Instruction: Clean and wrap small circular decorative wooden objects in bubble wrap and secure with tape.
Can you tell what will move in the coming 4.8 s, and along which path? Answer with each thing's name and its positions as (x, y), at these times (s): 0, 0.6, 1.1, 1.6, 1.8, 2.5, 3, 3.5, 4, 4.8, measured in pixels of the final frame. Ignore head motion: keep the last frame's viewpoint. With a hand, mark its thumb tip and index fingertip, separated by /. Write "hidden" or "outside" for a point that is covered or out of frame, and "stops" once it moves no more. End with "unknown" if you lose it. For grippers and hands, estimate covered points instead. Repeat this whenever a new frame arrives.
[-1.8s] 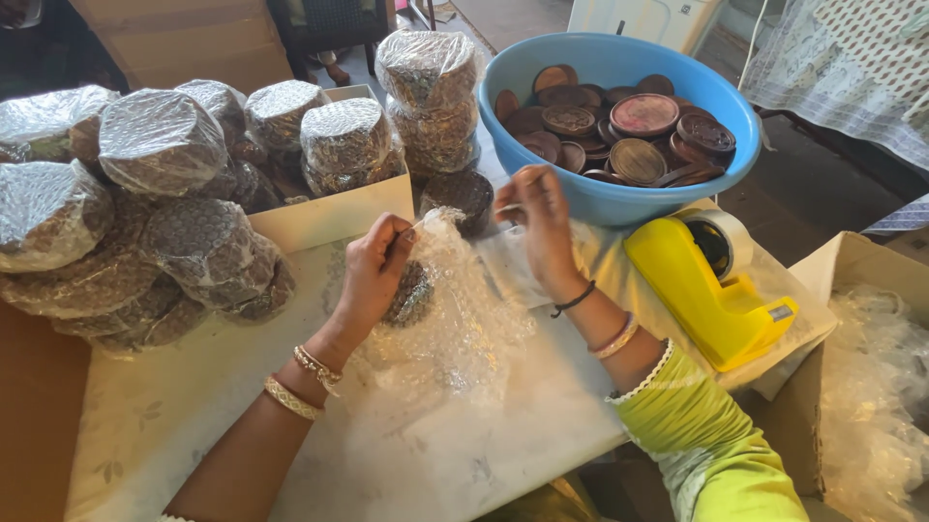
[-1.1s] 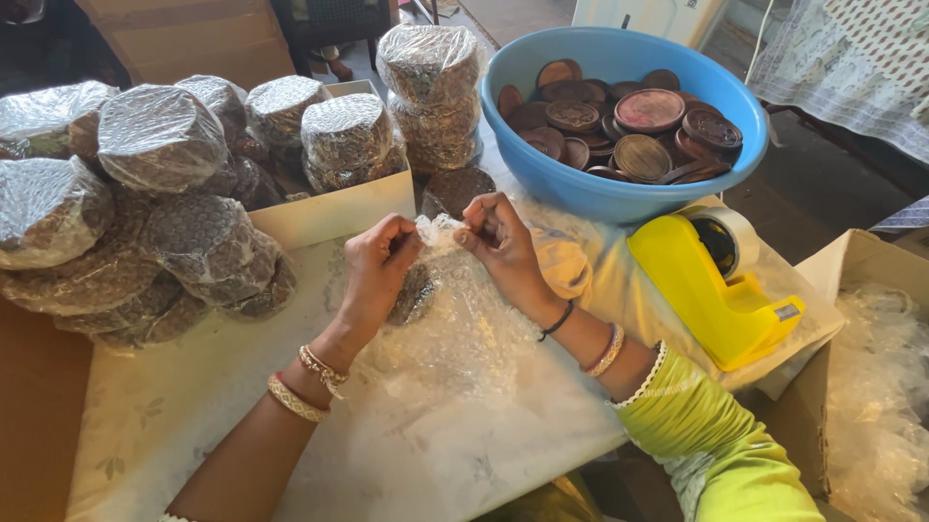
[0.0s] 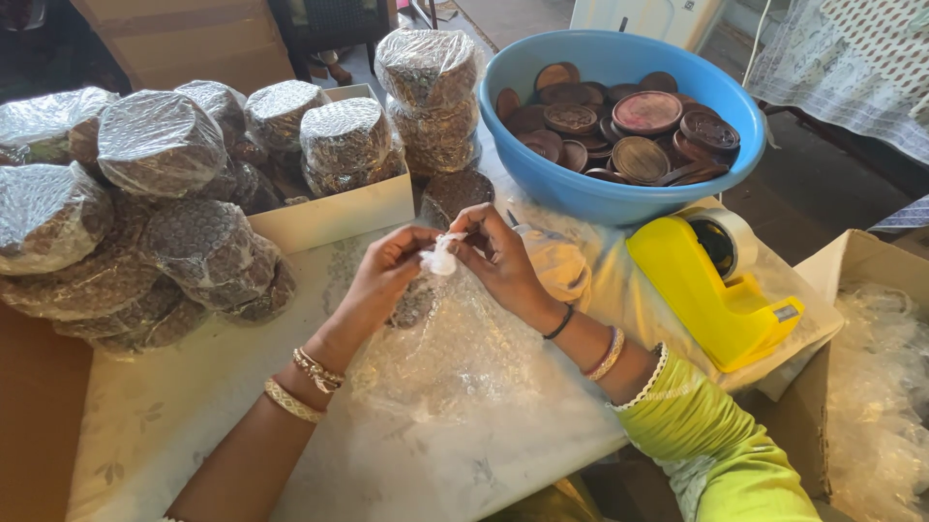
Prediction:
clear bubble wrap sheet: (447, 331) (448, 328) (449, 328) (444, 330) (441, 322) (454, 295) (457, 296) (456, 303) (454, 310) (444, 294)
left hand: (430, 252)/(440, 238) (437, 261)/(437, 252) (431, 249)/(431, 243) (419, 236)/(419, 238) (407, 228)/(409, 231) (432, 250)/(422, 219) (427, 246)/(427, 235) (424, 241)/(419, 241) (441, 261)/(434, 263) (415, 238)/(413, 234)
right hand: (452, 248)/(458, 230) (459, 248)/(470, 225) (453, 250)/(456, 217) (450, 253)/(457, 229) (456, 254)/(461, 230) (474, 222)/(476, 204) (506, 207)/(484, 222) (483, 256)/(477, 220) (474, 229)/(484, 224) (534, 175)/(506, 189)

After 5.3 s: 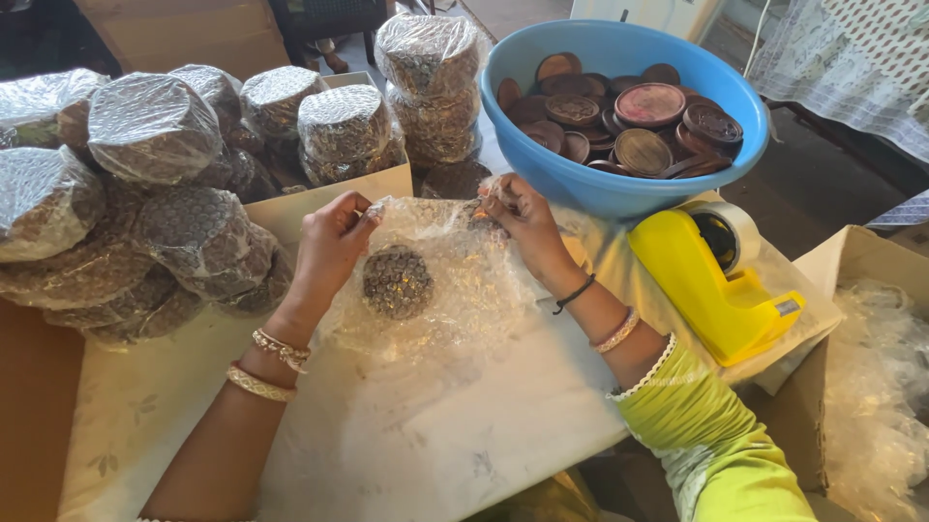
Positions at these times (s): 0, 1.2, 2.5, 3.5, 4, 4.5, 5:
clear bubble wrap sheet: (436, 276) (431, 254) (415, 251) (441, 218) (436, 220) (414, 323) (440, 337)
left hand: (378, 215)/(374, 220) (344, 216)/(334, 212) (336, 207)/(330, 206) (417, 233)/(419, 221) (381, 223)/(381, 215) (317, 312)/(335, 291) (406, 269)/(387, 250)
right hand: (487, 201)/(494, 194) (515, 211)/(507, 211) (437, 337)/(443, 320) (451, 235)/(459, 201) (474, 204)/(481, 207) (478, 386)/(441, 381) (440, 257)/(445, 223)

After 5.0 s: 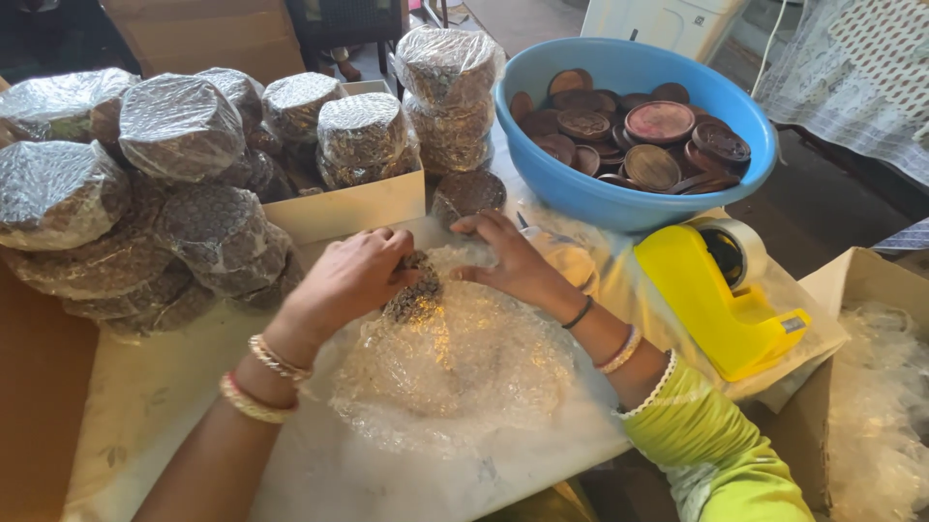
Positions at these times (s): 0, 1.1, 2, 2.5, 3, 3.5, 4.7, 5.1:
clear bubble wrap sheet: (450, 348) (442, 315) (449, 300) (451, 321) (448, 312) (442, 298) (439, 326) (427, 318)
round dark wooden coaster holder: (411, 290) (411, 290) (411, 290) (402, 288) (396, 276) (348, 220) (441, 252) (449, 248)
left hand: (419, 280)/(400, 260) (398, 239)/(390, 231) (398, 239)/(396, 232) (387, 260)/(388, 254) (382, 251)/(379, 248) (321, 197)/(310, 206) (416, 227)/(405, 230) (399, 319)/(393, 262)
right hand: (452, 269)/(458, 235) (483, 223)/(489, 224) (497, 204)/(507, 193) (504, 212)/(505, 202) (508, 212)/(517, 195) (518, 227)/(525, 206) (464, 247)/(445, 223) (458, 266)/(457, 210)

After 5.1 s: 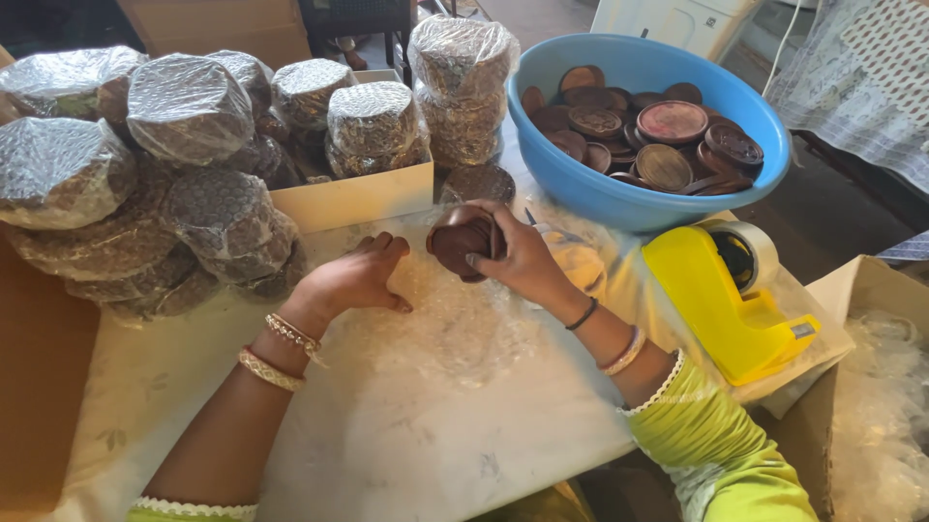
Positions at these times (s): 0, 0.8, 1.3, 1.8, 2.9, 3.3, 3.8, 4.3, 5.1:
clear bubble wrap sheet: (436, 312) (429, 322) (429, 322) (440, 321) (435, 330) (441, 330) (444, 331) (434, 328) (438, 305)
round dark wooden coaster holder: (464, 242) (426, 274) (429, 282) (437, 283) (435, 290) stops
left hand: (406, 312)/(402, 255) (394, 314)/(402, 243) (395, 314)/(404, 243) (422, 277)/(434, 256) (412, 286)/(423, 277) (437, 289)/(438, 267) (437, 305)/(452, 296) (436, 307)/(445, 296) (440, 304)/(460, 278)
right hand: (468, 261)/(469, 204) (443, 293)/(405, 268) (454, 311)/(420, 271) (489, 246)/(497, 209) (470, 298)/(452, 273) (451, 297)/(457, 274) (513, 295)/(508, 287) (507, 327)/(495, 318) (452, 282)/(453, 271)

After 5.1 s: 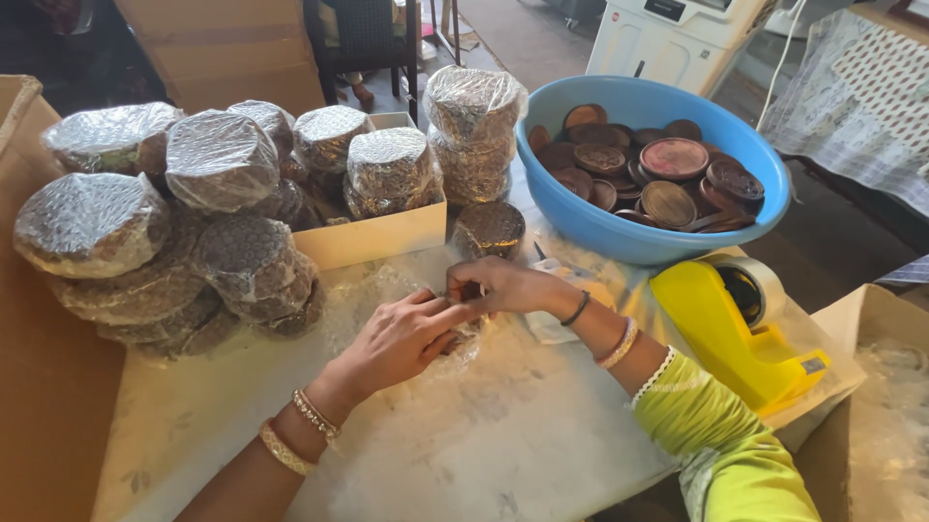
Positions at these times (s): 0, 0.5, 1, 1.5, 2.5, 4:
left hand: (452, 336)/(471, 310) (457, 334)/(460, 294) (450, 337)/(461, 292) (448, 335)/(460, 290) (444, 341)/(461, 324) (438, 352)/(447, 338)
right hand: (463, 312)/(463, 302) (503, 333)/(501, 318) (492, 327)/(485, 316) (489, 330)/(484, 321) (467, 319)/(455, 309) (490, 332)/(453, 304)

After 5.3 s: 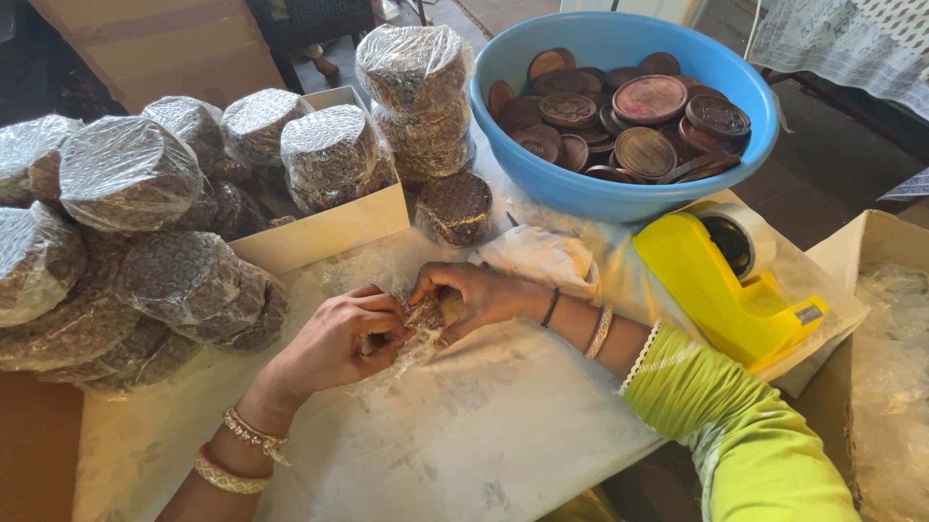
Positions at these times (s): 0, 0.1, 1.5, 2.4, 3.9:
clear bubble wrap sheet: (417, 328) (416, 328) (409, 330) (394, 331) (405, 320)
left hand: (395, 348)/(398, 340) (395, 348)/(398, 340) (411, 327)/(401, 315) (382, 307)/(380, 288) (385, 340)/(396, 330)
right hand: (442, 347)/(417, 302) (443, 347)/(418, 303) (423, 326)/(417, 304) (409, 332)/(404, 315) (410, 328)/(398, 277)

